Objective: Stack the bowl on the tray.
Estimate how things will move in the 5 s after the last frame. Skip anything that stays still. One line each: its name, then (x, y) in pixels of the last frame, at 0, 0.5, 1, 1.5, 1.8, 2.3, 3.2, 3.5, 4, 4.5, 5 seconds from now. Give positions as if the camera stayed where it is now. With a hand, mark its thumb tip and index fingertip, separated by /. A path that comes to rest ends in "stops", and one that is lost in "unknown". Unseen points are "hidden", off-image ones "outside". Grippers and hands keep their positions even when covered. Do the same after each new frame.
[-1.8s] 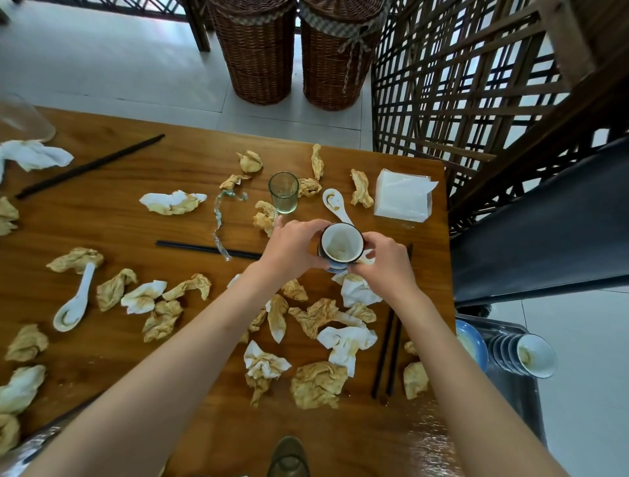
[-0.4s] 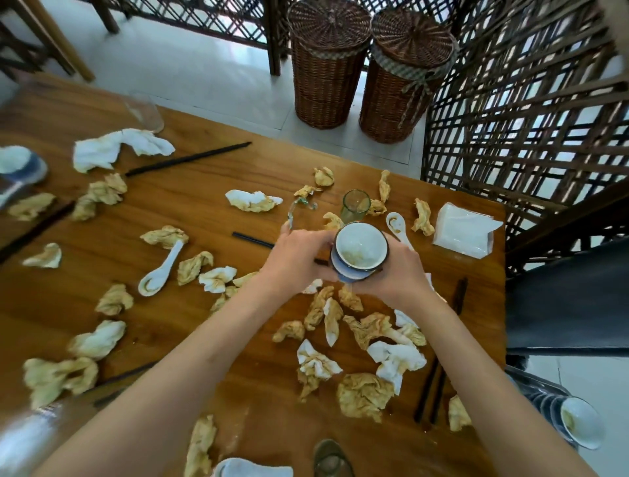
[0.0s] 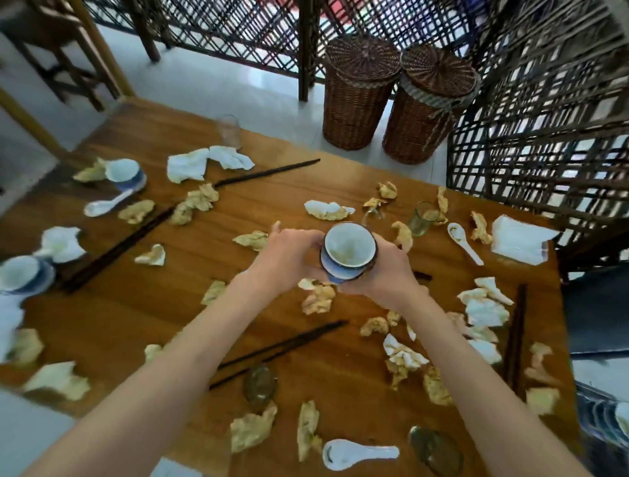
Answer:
stack of blue and white cups: (348, 251) (222, 249) (154, 218) (115, 187) (121, 179) (115, 187) (22, 285) (17, 285) (15, 285) (18, 291) (35, 293)
blue and white ceramic cup: (124, 174) (124, 174) (124, 174) (124, 174) (124, 174) (122, 173) (2, 254) (11, 256) (13, 266) (22, 267) (29, 270)
blue and white ceramic cup: (24, 275) (24, 275) (24, 275) (24, 275) (24, 275) (24, 275) (24, 275) (24, 275) (24, 275) (17, 288) (21, 289)
left hand: (330, 273)/(327, 242) (204, 271)/(210, 234) (138, 240)/(145, 210) (102, 201)/(127, 164) (135, 194)/(132, 157) (128, 186)/(123, 159) (11, 274)/(10, 233) (16, 277)/(20, 235) (13, 289)/(22, 244) (20, 302)/(24, 256) (28, 300)/(30, 260)
right hand: (334, 286)/(345, 238) (198, 289)/(217, 235) (132, 252)/(150, 202) (90, 213)/(120, 174) (98, 205)/(124, 167) (89, 213)/(119, 177) outside/(36, 269) outside/(29, 270) outside/(29, 268) outside/(26, 279) (1, 326)/(39, 281)

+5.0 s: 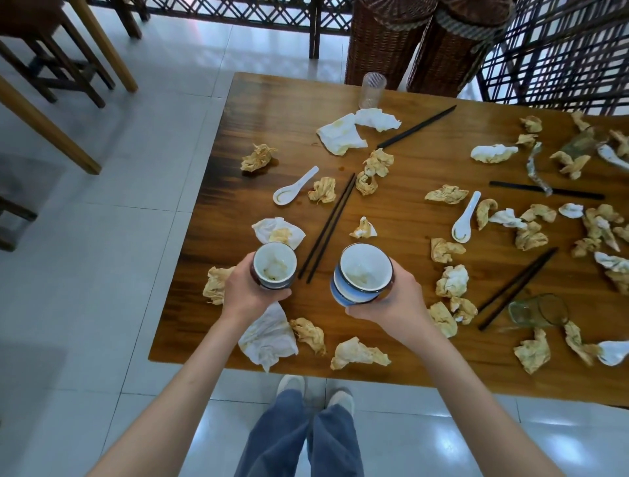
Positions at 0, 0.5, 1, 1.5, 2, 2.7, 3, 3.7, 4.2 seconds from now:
stack of blue and white cups: (363, 273) (400, 272) (518, 301) outside outside outside outside outside outside
blue and white ceramic cup: (274, 265) (309, 257) (418, 254) outside outside outside outside outside outside
blue and white ceramic cup: (275, 284) (307, 281) (408, 277) (620, 327) outside outside outside outside outside
left hand: (292, 292)/(271, 255) (321, 293)/(308, 244) (417, 299)/(418, 245) outside/(628, 289) outside outside outside outside outside
right hand: (343, 311)/(360, 263) (370, 308)/(397, 265) (473, 323)/(519, 290) outside outside outside outside outside outside

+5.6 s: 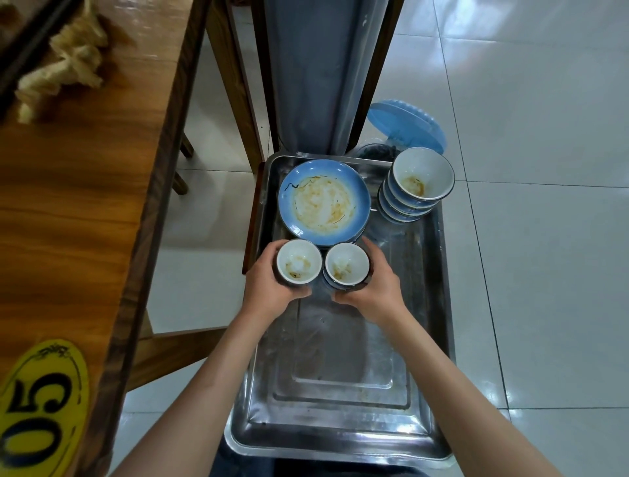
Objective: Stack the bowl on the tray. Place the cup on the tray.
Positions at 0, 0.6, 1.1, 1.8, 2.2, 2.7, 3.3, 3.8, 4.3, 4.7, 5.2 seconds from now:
blue and white ceramic cup: (297, 283) (308, 272) stops
left hand: (314, 292)/(293, 243) (299, 336)/(232, 225) unknown
right hand: (332, 296)/(357, 239) (377, 353)/(440, 230) unknown

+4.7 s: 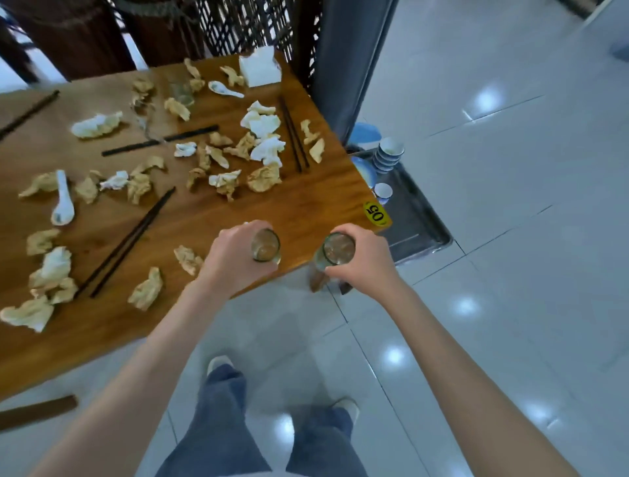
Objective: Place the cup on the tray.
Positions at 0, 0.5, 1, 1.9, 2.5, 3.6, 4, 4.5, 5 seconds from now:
green-tinted drinking glass: (335, 251) (458, 238) (486, 172) (427, 156) (402, 171) (396, 176) stops
green-tinted drinking glass: (264, 246) (381, 233) (414, 173) (400, 159) (389, 174) (386, 175) (388, 171) (388, 171) hidden
left hand: (277, 265)/(270, 227) (404, 249)/(395, 219) (434, 181)/(422, 157) (414, 158)/(399, 147) (395, 176)/(384, 170) (390, 180)/(379, 170) (397, 179)/(379, 163) (423, 192)/(403, 173) (470, 213)/(438, 178)
right hand: (325, 268)/(329, 234) (455, 255)/(453, 226) (488, 180)/(482, 159) (433, 159)/(427, 148) (404, 171)/(405, 164) (398, 179)/(397, 167) (412, 170)/(410, 151) (438, 180)/(435, 158) (483, 199)/(470, 158)

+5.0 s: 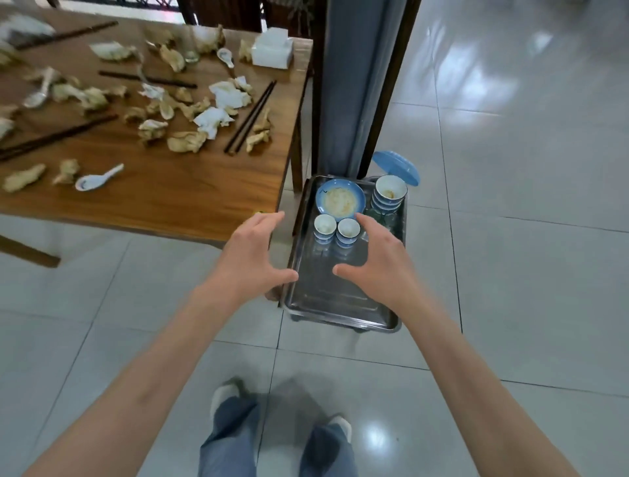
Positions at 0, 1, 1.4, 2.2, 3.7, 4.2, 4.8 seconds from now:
green-tinted drinking glass: (188, 44) (188, 44) (188, 44) (187, 44) outside outside outside
left hand: (299, 272)/(283, 207) outside (43, 34)/outside (122, 42)/(117, 5) outside outside (8, 9)/outside
right hand: (330, 266)/(354, 209) (25, 143)/(44, 63) (86, 47)/outside (187, 52)/(182, 30) outside outside (1, 2)/outside

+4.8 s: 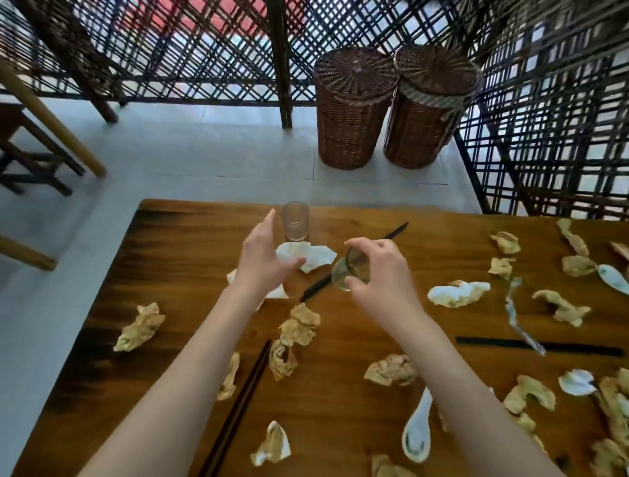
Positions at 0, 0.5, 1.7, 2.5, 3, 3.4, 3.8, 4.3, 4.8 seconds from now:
green-tinted drinking glass: (351, 269) (362, 264) outside hidden outside outside outside outside outside
clear drinking glass: (295, 220) (296, 214) outside hidden outside outside outside outside outside
left hand: (305, 255)/(271, 207) (313, 219)/(289, 197) outside unknown
right hand: (344, 276)/(343, 241) (358, 268)/(357, 234) outside unknown

